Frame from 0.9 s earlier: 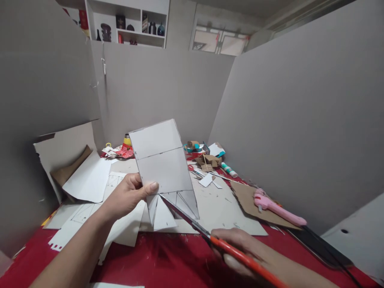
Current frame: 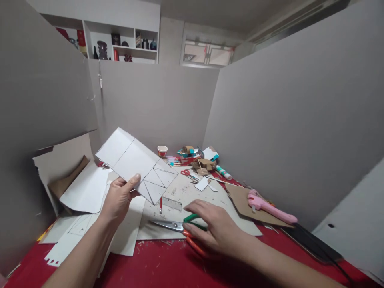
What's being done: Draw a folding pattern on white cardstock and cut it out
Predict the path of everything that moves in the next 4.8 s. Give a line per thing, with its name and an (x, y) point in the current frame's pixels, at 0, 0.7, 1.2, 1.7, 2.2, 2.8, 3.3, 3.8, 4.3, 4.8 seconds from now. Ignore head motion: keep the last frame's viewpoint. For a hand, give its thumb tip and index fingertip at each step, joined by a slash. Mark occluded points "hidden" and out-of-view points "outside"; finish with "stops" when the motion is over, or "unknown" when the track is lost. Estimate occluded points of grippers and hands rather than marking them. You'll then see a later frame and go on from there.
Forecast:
white cardstock with drawn pattern: (136, 164) (147, 171) (119, 157) (137, 163) (163, 163) (157, 162) (138, 161) (118, 159) (112, 161) (118, 163)
large red-and-green-handled scissors: (184, 227) (189, 226) (189, 226) (189, 226) (189, 226) (189, 226) (188, 225) (188, 224) (182, 213) (175, 219)
small cardstock scrap: hidden (163, 206) outside hidden hidden hidden hidden hidden hidden hidden
left hand: (138, 173)/(140, 171) (149, 180)/(151, 177) (121, 164)/(121, 162) (139, 175)/(140, 173) (154, 185)/(155, 182) (160, 194)/(161, 190) unknown
right hand: (186, 225)/(185, 220) (162, 199)/(167, 222) outside (189, 192)/(185, 194) (178, 187)/(173, 197) (176, 189)/(172, 200) (201, 233)/(196, 228) (201, 230)/(203, 231) (181, 226)/(179, 226) (173, 226)/(176, 236)

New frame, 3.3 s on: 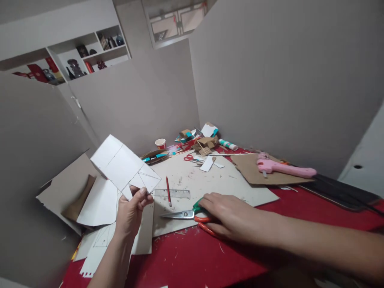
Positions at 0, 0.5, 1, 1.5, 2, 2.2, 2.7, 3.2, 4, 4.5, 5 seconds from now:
white cardstock with drawn pattern: (128, 170) (109, 175) (101, 180) (109, 179) (111, 181) (113, 180) (114, 181) (115, 182) (115, 183) (111, 183) (116, 185)
large red-and-green-handled scissors: (196, 214) (197, 213) (184, 205) (178, 213) (178, 214) (179, 214) (180, 214) (182, 215) (183, 215) stops
right hand: (207, 219)/(202, 215) (209, 216)/(211, 216) (181, 220)/(184, 218) (172, 223)/(183, 230) (171, 224)/(180, 230) (171, 224)/(181, 231) (172, 225)/(182, 231) (174, 225)/(185, 232) (176, 226)/(189, 231) stops

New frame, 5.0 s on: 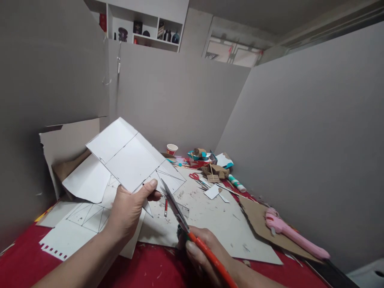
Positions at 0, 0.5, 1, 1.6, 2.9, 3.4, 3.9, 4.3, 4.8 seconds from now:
white cardstock with drawn pattern: (134, 162) (136, 163) (136, 163) (138, 164) (142, 168) (144, 169) (132, 160) (149, 167) (179, 184)
large red-and-green-handled scissors: (188, 233) (189, 234) (188, 234) (188, 233) (187, 232) (188, 233) (187, 234) (232, 208) (224, 209)
left hand: (158, 179)/(154, 181) (158, 180)/(155, 181) (159, 179)/(157, 183) (161, 182)/(157, 184) (159, 182)/(158, 188) (160, 183)/(159, 188) (150, 173)/(147, 174) (161, 187)/(157, 185) (176, 202)/(176, 201)
right hand: (186, 242)/(189, 253) (183, 243)/(191, 257) (184, 242)/(189, 257) (183, 240)/(190, 256) (183, 241)/(188, 253) (183, 238)/(189, 254) (189, 252)/(188, 255) (211, 217)/(202, 213) (201, 217)/(190, 211)

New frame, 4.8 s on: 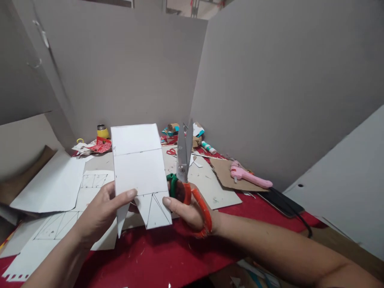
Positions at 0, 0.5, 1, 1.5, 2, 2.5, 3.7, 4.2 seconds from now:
white cardstock with drawn pattern: (139, 172) (149, 159) (73, 141) (59, 141) (76, 142) (82, 144) (85, 148) (86, 149)
large red-and-green-handled scissors: (183, 182) (188, 177) (169, 196) (165, 211) (166, 212) stops
left hand: (137, 192)/(142, 189) (164, 204)/(161, 199) (115, 177)/(112, 183) (118, 177)/(112, 188) (123, 179)/(119, 186) (124, 182)/(121, 187) (124, 183)/(124, 186) (124, 183)/(124, 185)
right hand: (163, 198)/(154, 194) (167, 189)/(171, 192) (168, 205)/(170, 213) (164, 227)/(167, 229) (164, 226)/(175, 228) (162, 225)/(175, 227) (160, 225)/(172, 230) (160, 224)/(174, 230)

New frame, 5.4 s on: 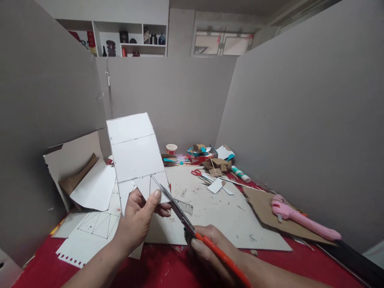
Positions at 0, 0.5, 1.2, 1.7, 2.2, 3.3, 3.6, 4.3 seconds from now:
white cardstock with drawn pattern: (136, 161) (139, 162) (143, 164) (148, 165) (153, 167) (152, 164) (161, 153) (119, 159)
large red-and-green-handled scissors: (194, 233) (194, 233) (194, 232) (194, 232) (195, 232) (195, 229) (201, 211) (193, 210)
left hand: (162, 189)/(160, 196) (164, 190)/(160, 198) (165, 192)/(161, 200) (169, 195)/(164, 203) (173, 199)/(169, 207) (175, 203)/(172, 204) (156, 209)/(161, 187) (135, 169)/(133, 167)
right hand: (192, 239)/(199, 255) (191, 242)/(199, 254) (190, 240)/(200, 253) (190, 239)/(196, 253) (191, 238)/(193, 255) (194, 236)/(200, 251) (196, 219)/(209, 233) (191, 223)/(198, 222)

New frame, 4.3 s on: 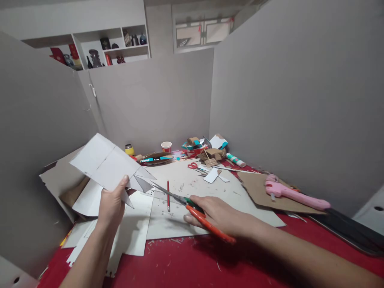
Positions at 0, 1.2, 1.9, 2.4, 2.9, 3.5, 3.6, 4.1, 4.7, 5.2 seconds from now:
white cardstock with drawn pattern: (111, 168) (154, 184) (154, 185) (116, 172) (127, 173) (153, 181) (155, 181) (127, 173) (126, 176) (117, 176)
large red-and-green-handled scissors: (187, 204) (206, 200) (206, 200) (206, 200) (206, 200) (206, 200) (206, 200) (190, 209) (186, 214) (203, 211)
small cardstock scrap: hidden (187, 210) (195, 208) (181, 205) hidden hidden hidden hidden hidden hidden
left hand: (127, 175)/(126, 172) (169, 196)/(163, 186) (167, 199)/(159, 192) (124, 179)/(123, 175) (144, 182)/(137, 177) (171, 197)/(163, 187) (173, 199)/(165, 189) (149, 184)/(144, 178) (141, 185)/(142, 181) (132, 182)/(132, 176)
right hand: (186, 217)/(194, 214) (187, 211)/(186, 226) (188, 213)/(194, 231) (186, 211)/(194, 223) outside/(188, 280) (185, 209)/(185, 216) (186, 209)/(187, 219) (202, 219)/(199, 216) (206, 225)/(199, 219) (203, 220)/(213, 222)

